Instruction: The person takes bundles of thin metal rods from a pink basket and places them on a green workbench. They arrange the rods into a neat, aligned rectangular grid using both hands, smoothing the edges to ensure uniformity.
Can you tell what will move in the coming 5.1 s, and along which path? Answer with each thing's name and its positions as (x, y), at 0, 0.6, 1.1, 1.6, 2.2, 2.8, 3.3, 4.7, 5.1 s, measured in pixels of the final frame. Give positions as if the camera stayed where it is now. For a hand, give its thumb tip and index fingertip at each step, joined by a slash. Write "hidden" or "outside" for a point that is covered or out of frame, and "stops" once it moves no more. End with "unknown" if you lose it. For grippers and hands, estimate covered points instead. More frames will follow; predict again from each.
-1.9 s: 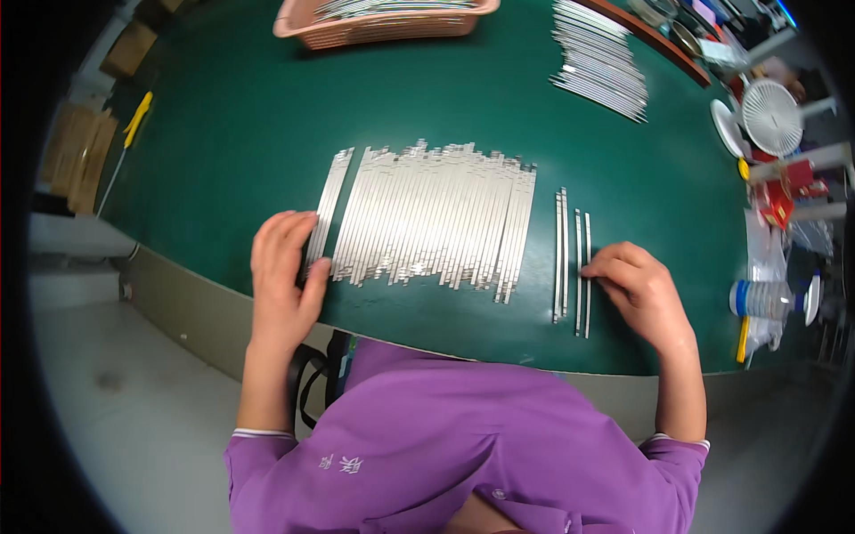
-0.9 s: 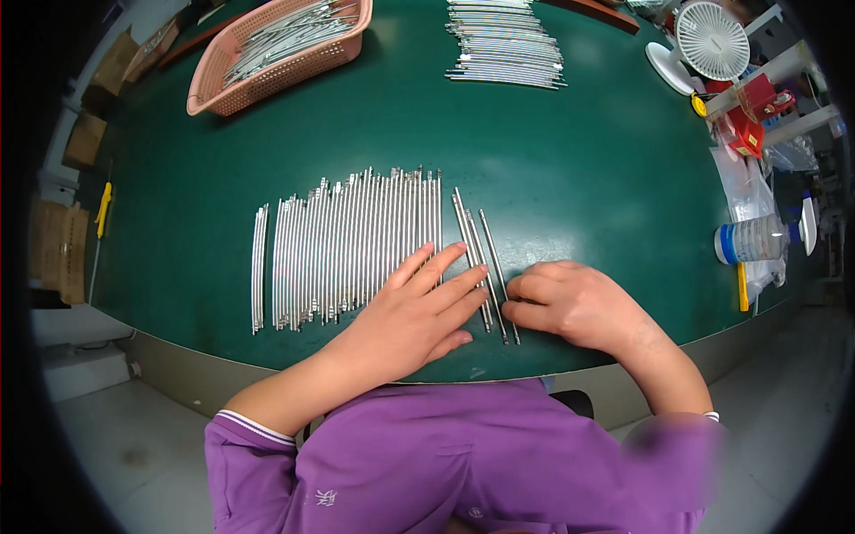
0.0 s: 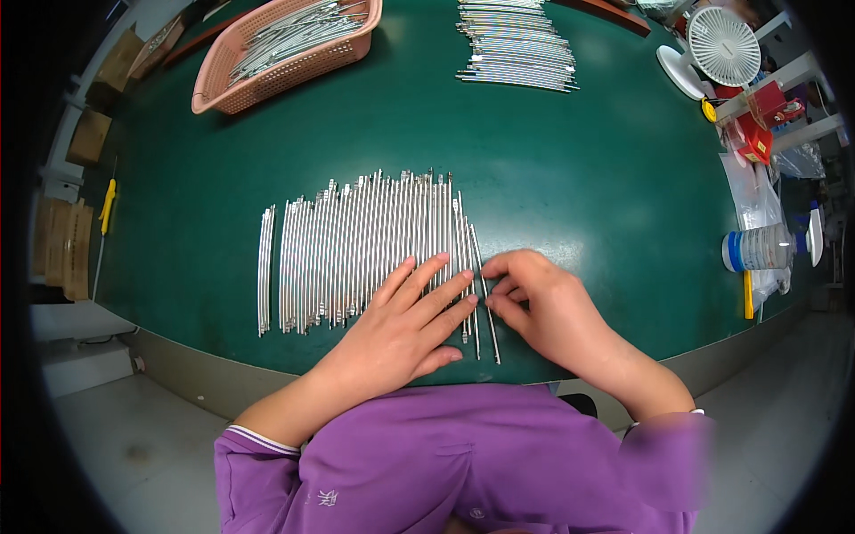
single thin metal rod: (485, 292) (472, 290) (470, 287) (471, 264) hidden hidden hidden hidden hidden
right hand: (492, 307)/(493, 277) (484, 369)/(479, 308) (474, 369)/(466, 311) (457, 306)/(427, 249) (445, 107)/(394, 139) (401, 89)/(351, 144) (341, 95)/(306, 154) (262, 130)/(249, 189) (269, 118)/(254, 175)

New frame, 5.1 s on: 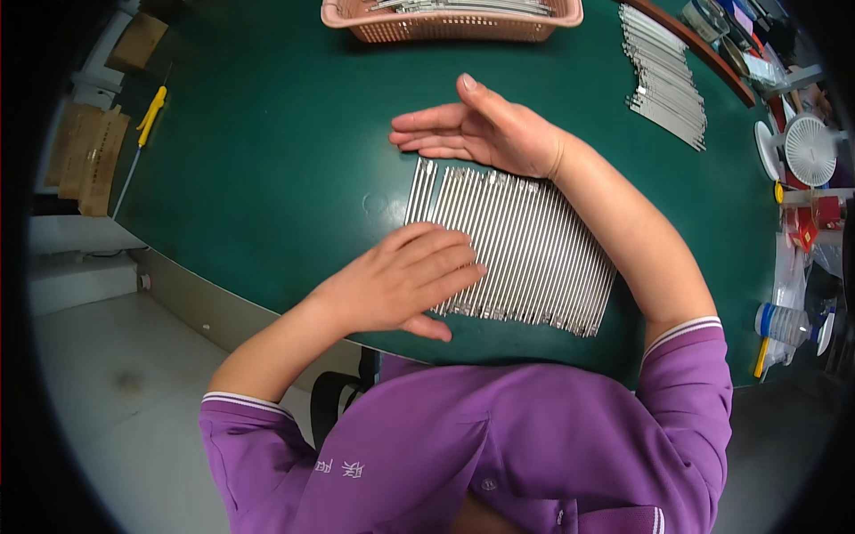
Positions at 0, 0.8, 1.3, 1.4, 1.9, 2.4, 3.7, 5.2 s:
row of thin metal rods: (510, 246) (527, 252) (531, 250) (527, 249) (529, 249) (524, 247) (536, 249) (521, 250)
single thin metal rod: hidden (617, 277) (618, 286) (637, 292) (603, 274) (603, 270) hidden hidden
left hand: (445, 334)/(477, 270) (477, 323)/(496, 237) (545, 334)/(581, 306) (554, 343)/(590, 320) (577, 353)/(603, 317) (581, 343)/(603, 318) (589, 350)/(633, 292) (592, 348)/(629, 285)
right hand: (459, 68)/(397, 121) (647, 245)/(645, 238) (622, 313)/(619, 306) (633, 314)/(633, 305) (618, 252)/(624, 239) (633, 208)/(623, 174) (633, 351)/(639, 298) (635, 350)/(636, 289)

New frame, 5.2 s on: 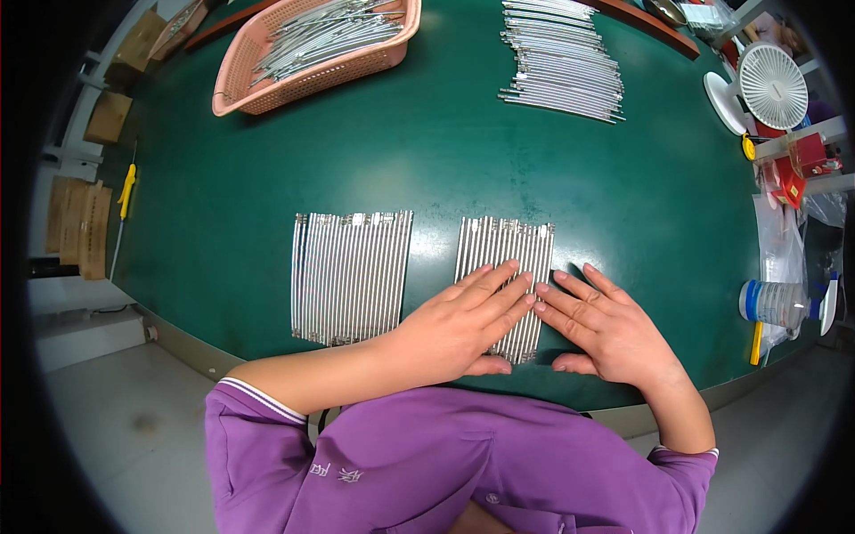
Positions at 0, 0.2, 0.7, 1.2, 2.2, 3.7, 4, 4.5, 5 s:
row of thin metal rods: (401, 280) (402, 280) (396, 278) (397, 276) (432, 274) (360, 259) (373, 263) (415, 275) (446, 281)
left hand: (501, 369)/(532, 299) (507, 370)/(534, 297) (434, 343)/(440, 280) (391, 345)/(391, 286) (441, 364)/(448, 291) (309, 316)/(291, 283) (324, 320)/(306, 286) (375, 338)/(363, 296) (435, 361)/(437, 307)
right hand: (556, 368)/(539, 303) (558, 368)/(542, 302) (493, 361)/(468, 293) (439, 361)/(399, 286) (490, 355)/(454, 291) (332, 335)/(295, 285) (347, 338)/(309, 287) (415, 346)/(368, 299) (485, 348)/(442, 308)

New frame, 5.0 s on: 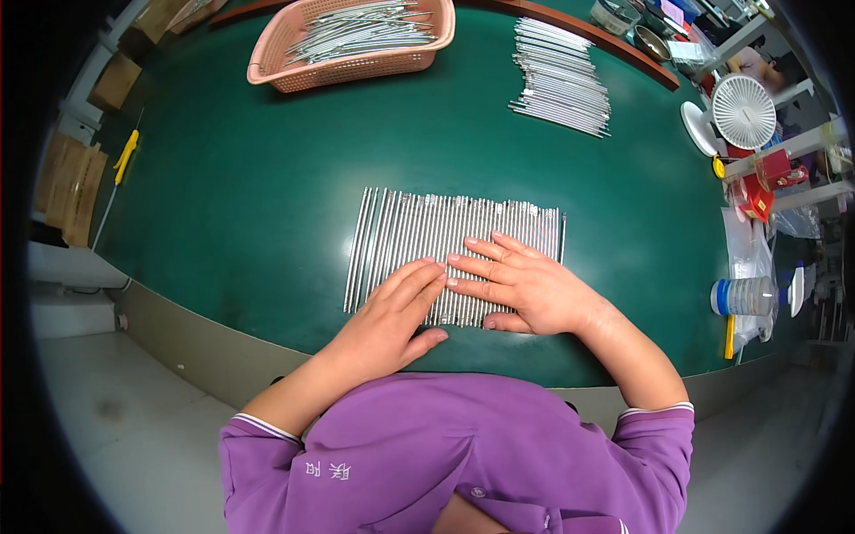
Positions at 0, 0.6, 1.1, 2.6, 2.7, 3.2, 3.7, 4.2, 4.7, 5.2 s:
row of thin metal rods: (454, 259) (473, 263) (488, 265) (490, 270) (488, 268) (478, 265) (466, 262) (474, 265) (484, 272) (494, 272)
left hand: (439, 336)/(446, 280) (416, 300)/(441, 252) (396, 264)/(414, 224) (507, 386)/(523, 380) (505, 388)/(525, 381) (482, 388)/(503, 378) (403, 328)/(390, 246) (412, 338)/(412, 246) (433, 342)/(436, 250) (409, 278)/(428, 229)
right hand: (486, 324)/(450, 282) (523, 323)/(492, 286) (549, 264)/(531, 227) (560, 143)/(490, 169) (553, 128)/(481, 150) (482, 128)/(428, 158) (426, 113)/(376, 152) (428, 120)/(377, 162) (453, 188)/(423, 168) (520, 297)/(492, 259)

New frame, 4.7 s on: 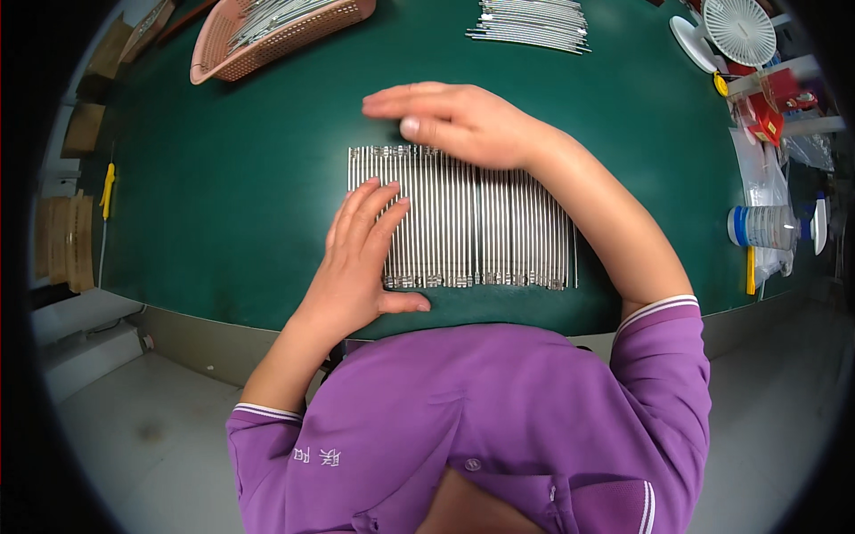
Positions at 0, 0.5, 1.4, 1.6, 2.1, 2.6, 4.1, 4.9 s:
row of thin metal rods: (461, 218) (467, 215) (464, 215) (460, 212) (437, 209) (390, 209) stops
left hand: (422, 301)/(405, 202) (384, 237)/(395, 180) (313, 238)/(304, 194) (304, 243)/(294, 203) (262, 251)/(251, 218) (229, 267)/(223, 240) (290, 265)/(275, 258) (273, 272)/(269, 271)
right hand: (404, 132)/(374, 118) (510, 240)/(470, 202) (529, 237)/(483, 201) (498, 245)/(444, 206) (420, 253)/(363, 217) (339, 256)/(291, 221) (342, 262)/(294, 226) (344, 263)/(292, 225)

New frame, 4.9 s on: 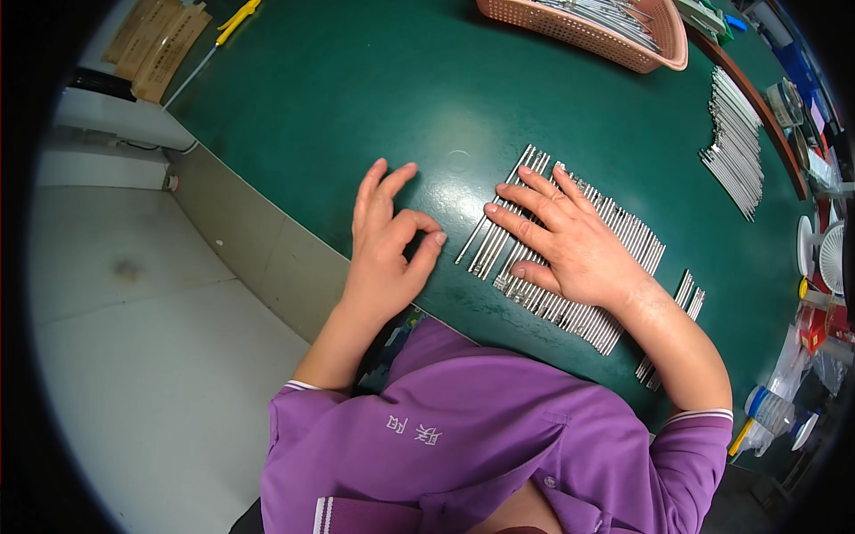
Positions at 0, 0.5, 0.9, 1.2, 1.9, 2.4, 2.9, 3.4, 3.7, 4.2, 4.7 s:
row of thin metal rods: (566, 248) (575, 253) (603, 276) (617, 286) (600, 272) (587, 266) (585, 265) (590, 269) (597, 276) stops
left hand: (430, 232)/(428, 229) (483, 265)/(496, 230) (540, 309)/(575, 253) (566, 323)/(612, 272) (475, 244)/(505, 227) (481, 253)/(504, 241) (484, 259)/(503, 245) (486, 260)/(506, 239) (498, 269)/(512, 247) stops
right hand: (514, 271)/(492, 207) (533, 286)/(516, 217) (590, 319)/(583, 260) (622, 337)/(619, 285) (603, 327)/(593, 276) (573, 312)/(557, 253) (560, 308)/(543, 246) (564, 301)/(555, 247) (740, 343)/(754, 325) (663, 355)/(675, 331) (665, 352)/(663, 345)

